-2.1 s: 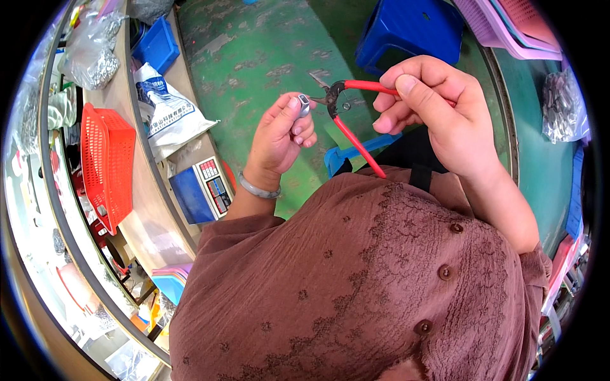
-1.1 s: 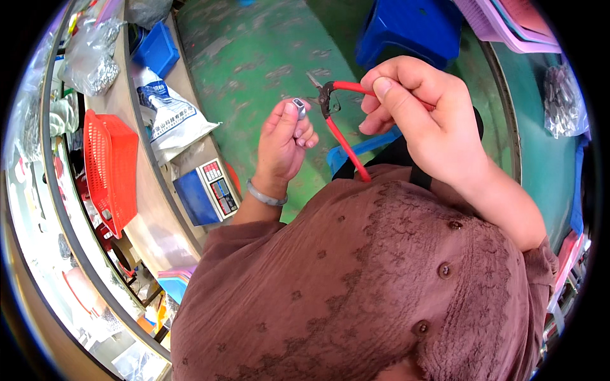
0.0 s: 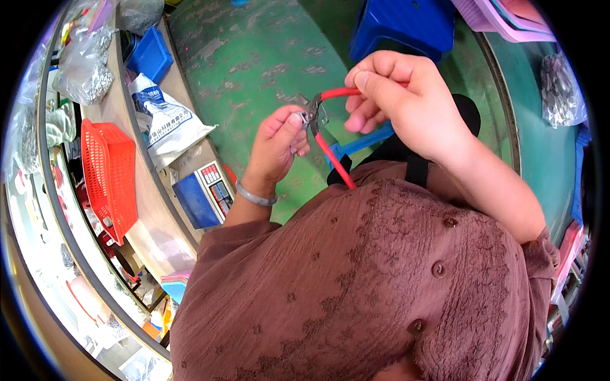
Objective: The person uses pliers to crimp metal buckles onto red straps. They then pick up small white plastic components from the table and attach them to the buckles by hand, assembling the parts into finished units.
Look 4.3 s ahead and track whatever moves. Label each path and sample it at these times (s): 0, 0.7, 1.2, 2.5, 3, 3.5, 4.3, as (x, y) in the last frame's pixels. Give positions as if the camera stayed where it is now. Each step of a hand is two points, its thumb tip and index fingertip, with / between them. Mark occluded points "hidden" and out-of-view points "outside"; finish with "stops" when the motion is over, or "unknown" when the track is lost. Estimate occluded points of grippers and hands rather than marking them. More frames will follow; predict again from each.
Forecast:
red-handled pliers: (314, 108) (317, 97) (316, 94) (313, 97) (314, 99) (314, 84) (313, 95)
right hand: (357, 77)/(350, 90) (372, 65)/(365, 84) (372, 71)/(363, 87) (366, 111)/(354, 109) (364, 101)/(364, 107) (373, 84)/(369, 94) (366, 81)/(360, 96)

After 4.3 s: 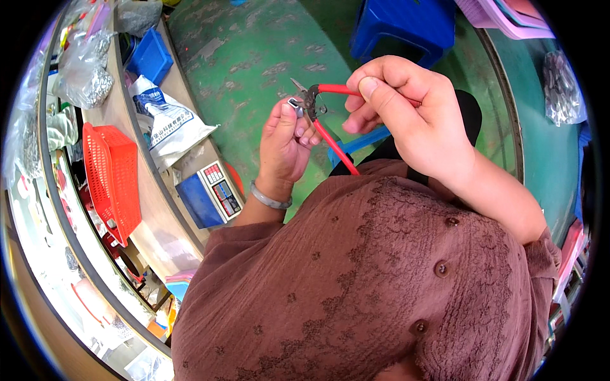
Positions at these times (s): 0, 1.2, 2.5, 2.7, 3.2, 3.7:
red-handled pliers: (311, 98) (320, 100) (320, 97) (322, 95) (321, 99) (323, 101)
silver metal buckle: (295, 107) (304, 114) (307, 105) (309, 104) (315, 107) (318, 108)
left hand: (284, 103)/(300, 103) (291, 105)/(308, 106) (296, 103)/(313, 97) (298, 103)/(313, 97) (303, 103)/(320, 108) (307, 102)/(325, 102)
right hand: (364, 82)/(358, 97) (360, 99)/(363, 100) (367, 84)/(365, 89) (361, 84)/(359, 89) (348, 106)/(350, 102) (347, 120)/(344, 112)

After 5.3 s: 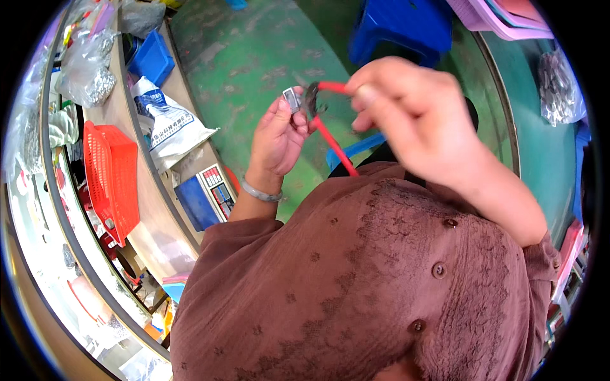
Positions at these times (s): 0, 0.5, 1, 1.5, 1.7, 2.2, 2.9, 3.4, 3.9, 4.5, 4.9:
red-handled pliers: (312, 96) (342, 88) (368, 83) hidden hidden (540, 262) (542, 266) stops
silver metal buckle: (292, 100) (285, 104) (290, 102) (415, 104) (525, 164) (568, 222) (563, 216) (561, 215) (558, 212) (542, 213) (537, 209)
left hand: (282, 99)/(300, 91) (265, 107)/(296, 87) (282, 101)/(301, 94) (419, 107)/(420, 95) (533, 170)/(525, 158) (578, 213)/(567, 224) (572, 203)/(561, 219) (571, 200)/(558, 219) (570, 194)/(554, 218) (554, 191)/(536, 223) (549, 187)/(531, 218)

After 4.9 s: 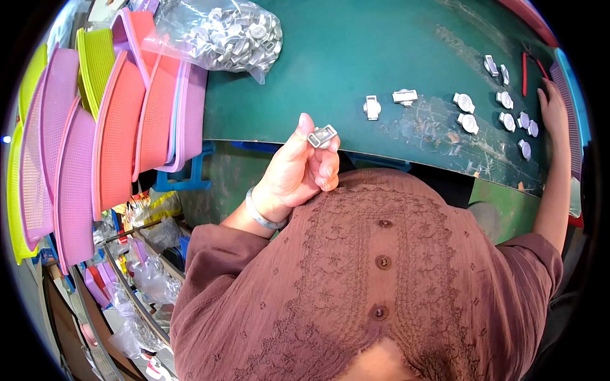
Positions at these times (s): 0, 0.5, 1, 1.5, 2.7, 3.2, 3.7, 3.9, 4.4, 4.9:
red-handled pliers: (528, 51) (528, 51) (529, 44) (276, 86) (210, 215) (214, 224) stops
silver metal buckle: (322, 136) (318, 139) (286, 146) (236, 161) (222, 214) (228, 217) stops
left hand: (294, 112)/(332, 148) (292, 117)/(329, 148) (276, 140)/(297, 127) (221, 168)/(239, 146) (216, 216)/(225, 208) (221, 224)/(229, 210) (220, 225)/(229, 210) (220, 225)/(230, 211) (220, 225)/(230, 213) (220, 225)/(234, 224)
right hand: (542, 87)/(545, 76) (547, 86)/(550, 76) (547, 70)/(547, 67) (343, 60)/(293, 38) (229, 212)/(218, 203) (229, 217)/(223, 208) (232, 216)/(226, 208) (233, 216)/(227, 209) stops

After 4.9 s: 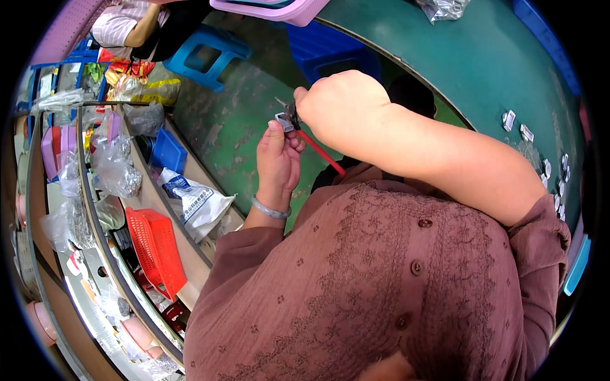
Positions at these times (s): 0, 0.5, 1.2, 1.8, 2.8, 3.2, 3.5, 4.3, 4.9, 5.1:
red-handled pliers: (292, 111) (288, 110) (327, 76) hidden hidden hidden hidden hidden hidden hidden
silver metal buckle: (285, 122) (276, 122) (270, 140) (326, 88) (533, 138) (535, 146) (532, 151) (547, 129) (549, 137) (551, 136)
left hand: (269, 120)/(288, 128) (258, 122)/(281, 117) (279, 157)/(269, 155) (329, 98)/(330, 88) (524, 145)/(554, 109) (526, 152)/(558, 120) (525, 159)/(556, 132) (545, 118)/(548, 116) (546, 124)/(549, 124) (544, 129)/(550, 115)
right hand: (321, 116)/(318, 105) (324, 108)/(320, 101) (376, 69)/(356, 57) unknown

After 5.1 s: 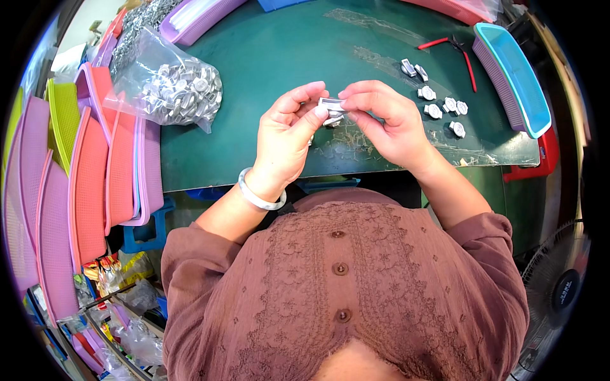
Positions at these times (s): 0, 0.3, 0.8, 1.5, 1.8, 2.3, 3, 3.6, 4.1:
silver metal buckle: (333, 105) (321, 111) hidden hidden hidden hidden hidden hidden hidden
left hand: (321, 110)/(319, 86) (310, 118)/(301, 85) (117, 54)/(115, 51) (247, 106)/(252, 84) (292, 147)/(302, 108) (303, 140)/(306, 128) (298, 124)/(302, 137) stops
right hand: (353, 113)/(348, 100) (349, 119)/(342, 92) (398, 120)/(394, 109) (372, 123)/(364, 111) (350, 120)/(337, 105) (346, 123)/(336, 113) (346, 111)/(338, 114) (351, 111)/(344, 115) (353, 112)/(344, 115)

